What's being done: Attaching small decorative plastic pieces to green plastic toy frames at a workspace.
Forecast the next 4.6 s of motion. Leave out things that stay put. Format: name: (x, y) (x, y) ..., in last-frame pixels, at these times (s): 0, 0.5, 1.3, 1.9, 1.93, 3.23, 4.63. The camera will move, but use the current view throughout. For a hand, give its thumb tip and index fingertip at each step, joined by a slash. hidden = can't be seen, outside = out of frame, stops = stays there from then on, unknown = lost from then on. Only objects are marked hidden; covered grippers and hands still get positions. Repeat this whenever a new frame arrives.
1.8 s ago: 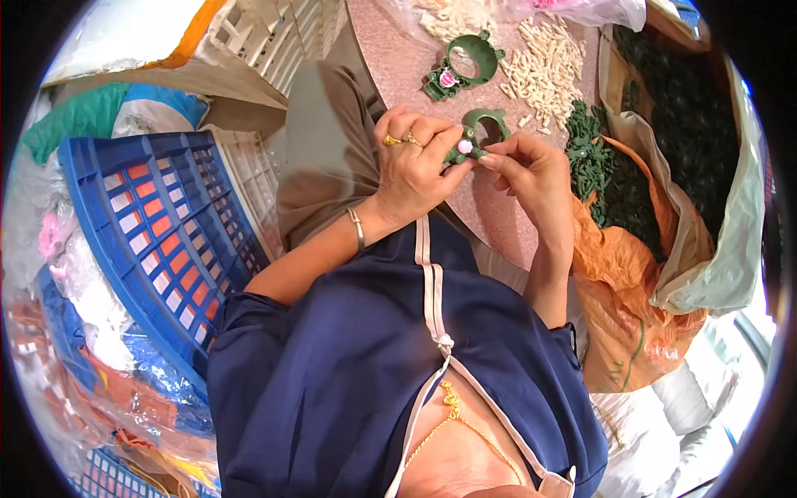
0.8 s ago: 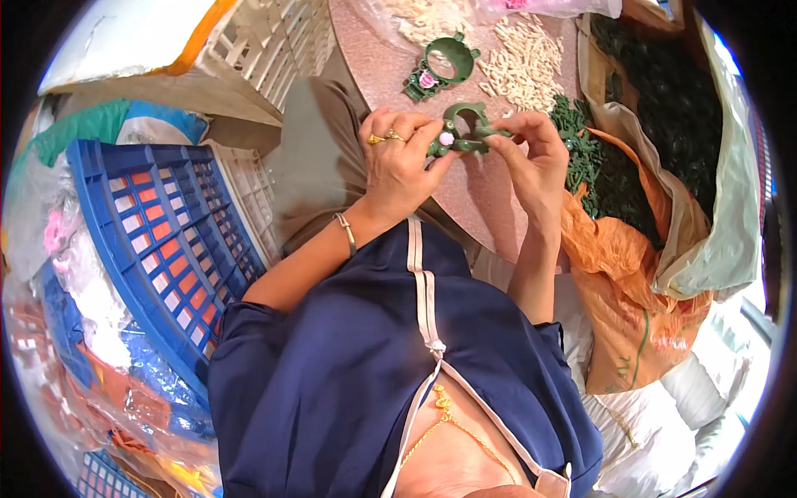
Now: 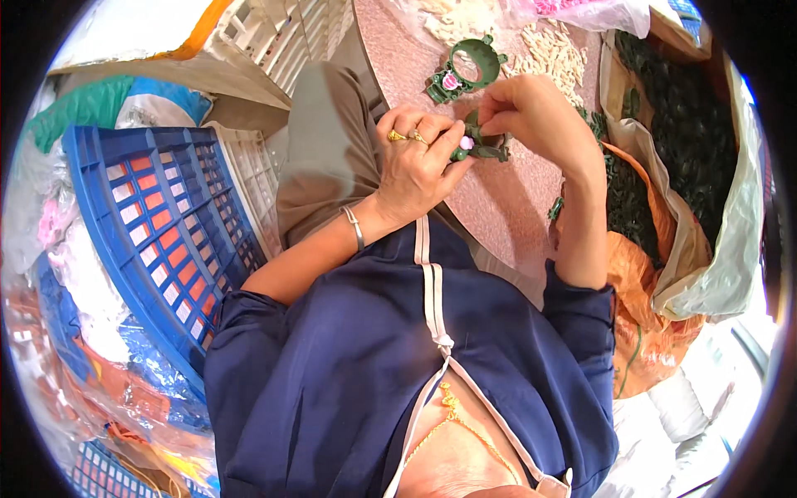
green ring-shaped toy frame: (479, 141) (477, 137) (474, 66) hidden hidden hidden hidden
green ring-shaped toy frame: (467, 68) (467, 68) (467, 68) (467, 68) (467, 68) (467, 68) (510, 100)
left hand: (466, 162)/(463, 130) (461, 158)/(459, 127) (432, 70)/(444, 66) unknown
right hand: (488, 124)/(490, 120) (481, 118)/(475, 103) (556, 92)/(550, 101) (543, 95)/(537, 98) (542, 98)/(538, 99) (572, 98)/(562, 88) (502, 117)/(520, 108)

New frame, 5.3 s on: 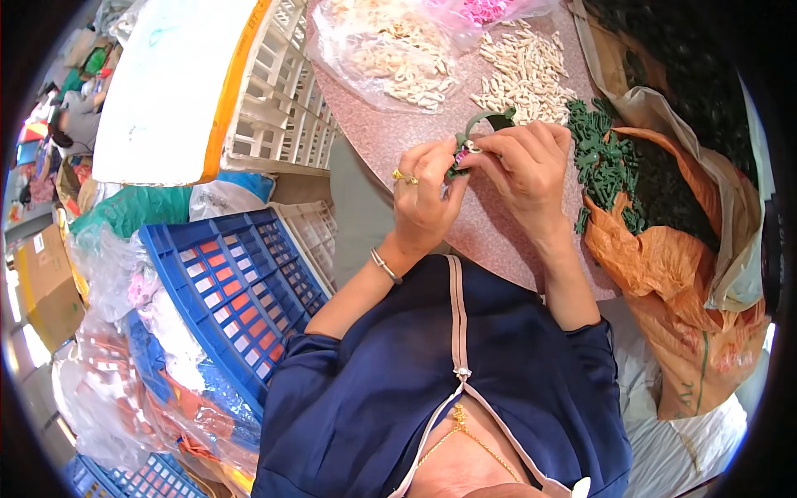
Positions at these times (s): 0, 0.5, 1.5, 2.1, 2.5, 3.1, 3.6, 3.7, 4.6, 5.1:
green ring-shaped toy frame: (478, 137) (476, 137) (420, 121) (418, 114) (429, 116) (438, 113) (453, 117) (461, 119) stops
small cream plastic peg: (471, 147) (466, 145) (402, 131) (400, 126) (412, 126) (417, 125) (432, 125) (441, 125) stops
left hand: (460, 172)/(452, 150) (462, 173)/(454, 148) (431, 149)/(386, 148) (430, 146)/(389, 141) (438, 147)/(405, 140) (445, 147)/(417, 142) (455, 149)/(432, 140) (460, 151)/(439, 141) (458, 155)/(439, 145) (459, 161)/(429, 135)
right hand: (467, 156)/(484, 148) (468, 157)/(480, 146) (483, 127)/(476, 96) (465, 87)/(462, 83) (485, 122)/(482, 112) (521, 71)/(518, 59) (523, 85)/(526, 79) (530, 87)/(526, 81) (483, 140)/(482, 129) (476, 151)/(466, 136)

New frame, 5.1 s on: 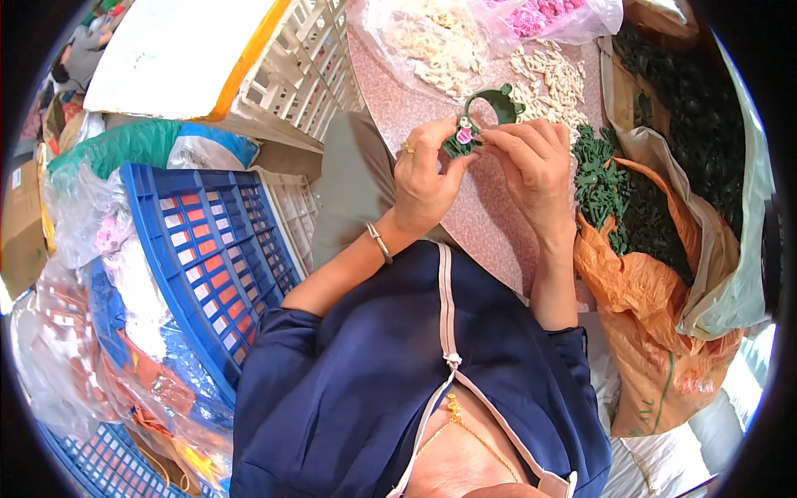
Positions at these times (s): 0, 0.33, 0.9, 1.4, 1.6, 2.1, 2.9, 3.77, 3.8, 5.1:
green ring-shaped toy frame: (482, 118) (486, 123) (487, 123) (490, 125) (487, 119) (493, 125) (452, 129) (437, 175) (440, 175) (464, 165)
left hand: (470, 156)/(452, 124) (469, 158)/(461, 129) (475, 158)/(459, 136) (479, 161)/(460, 135) (482, 161)/(448, 125) (479, 161)/(462, 143) (424, 134)/(427, 134) (412, 173)/(405, 174) (418, 177)/(407, 172) (462, 187)/(445, 161)
right hand: (492, 150)/(488, 133) (492, 151)/(490, 136) (485, 151)/(493, 142) (487, 141)/(507, 141) (513, 137)/(524, 129) (484, 143)/(495, 131) (524, 123)/(537, 89) (447, 192)/(441, 148) (447, 191)/(441, 148) (566, 124)/(566, 114)

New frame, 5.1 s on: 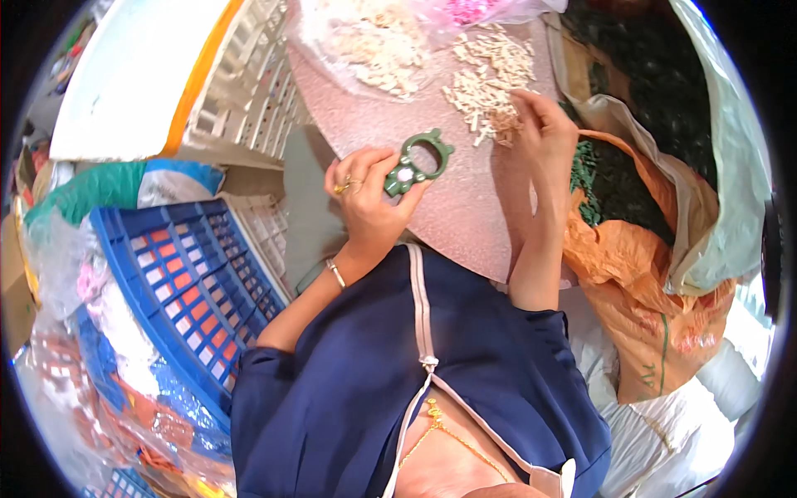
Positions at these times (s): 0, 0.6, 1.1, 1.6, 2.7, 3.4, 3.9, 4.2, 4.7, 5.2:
green ring-shaped toy frame: (420, 162) (418, 162) (426, 156) (431, 156) (433, 158) (425, 158) (432, 160) (432, 158) (438, 162) (424, 139)
small green plastic clip: hidden hidden (527, 115) (511, 121) (441, 175) hidden hidden hidden hidden hidden
small green plastic clip: hidden hidden hidden hidden hidden hidden (549, 148) (449, 158) (435, 156) hidden
left hand: (422, 183)/(400, 161) (418, 183)/(399, 161) (430, 177)/(405, 156) (438, 180)/(414, 155) (431, 183)/(413, 156) (424, 181)/(405, 156) (432, 183)/(413, 157) (434, 182)/(413, 157) (437, 187)/(419, 157) (418, 168)/(392, 135)
right hand: (519, 104)/(518, 95) (532, 132)/(536, 124) (537, 104)/(528, 97) (498, 124)/(487, 108) (443, 172)/(447, 162) (539, 161)/(552, 148) (547, 151)/(552, 139) (452, 165)/(450, 149) (438, 148)/(443, 143) (490, 106)/(484, 96)

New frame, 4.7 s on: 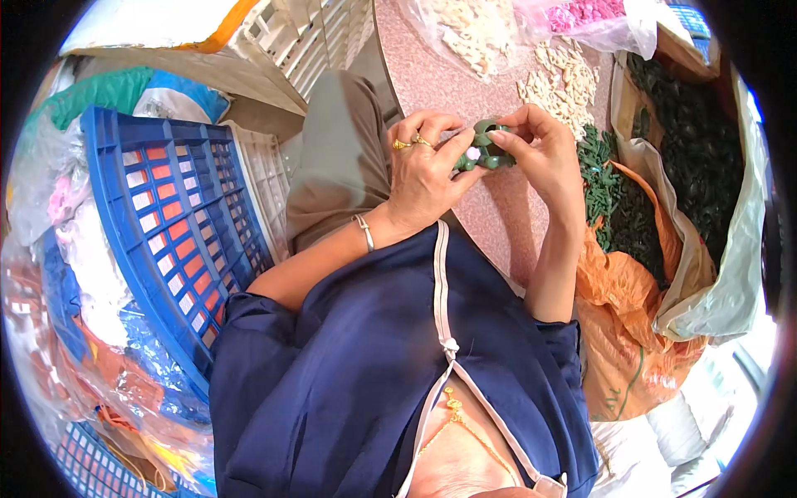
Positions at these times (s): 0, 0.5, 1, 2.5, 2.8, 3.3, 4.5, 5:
green ring-shaped toy frame: (487, 146) (488, 119) hidden hidden hidden hidden hidden hidden
green ring-shaped toy frame: hidden hidden hidden hidden hidden hidden (480, 169) (464, 161)
left hand: (478, 169)/(472, 135) (472, 146)/(459, 104) unknown
right hand: (492, 133)/(497, 129) (550, 109)/(545, 99) (534, 121)/(532, 115) (610, 144)/(611, 138) (583, 133)/(590, 128) (625, 93)/(658, 108) (485, 194)/(522, 157) (518, 172)/(535, 158)

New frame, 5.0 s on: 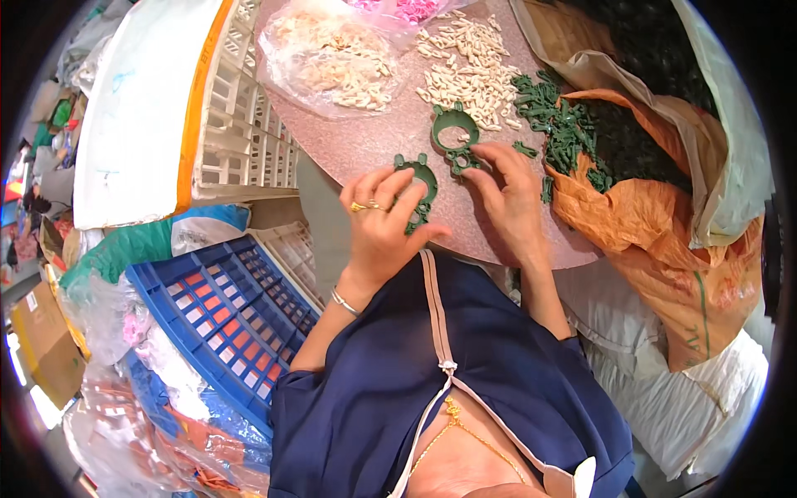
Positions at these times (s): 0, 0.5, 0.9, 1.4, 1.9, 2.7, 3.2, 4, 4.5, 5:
green ring-shaped toy frame: (416, 190) (407, 146) (405, 147) (408, 142) (405, 143) (409, 145) (413, 137) (393, 131) stops
green ring-shaped toy frame: (456, 138) (454, 146) (454, 146) (454, 146) (454, 146) (454, 146) (454, 146) (454, 146) (460, 138) (458, 163)
small pink plastic rose: hidden hidden hidden (424, 113) (399, 157) (404, 159) (406, 155) (390, 152) (381, 150) (381, 150)
small pink plastic rose: hidden hidden hidden (423, 39) (423, 39) (423, 39) (423, 39) (457, 80) (480, 149) (453, 185)
left hand: (445, 223)/(418, 185) (443, 179)/(406, 136) (445, 175)/(393, 128) (418, 163)/(369, 126) (411, 165)/(368, 136) (414, 168)/(376, 137) (413, 160)/(377, 135) (414, 156)/(375, 124) (486, 185)/(458, 148) (457, 198)/(441, 170)
right hand: (470, 172)/(478, 149) (460, 37)/(455, 30) (429, 20)/(433, 9) (424, 117)/(421, 102) (419, 160)/(404, 139) (408, 162)/(402, 144) (415, 146)/(413, 131) (469, 72)/(460, 66) (496, 143)/(490, 137) (465, 173)/(456, 162)

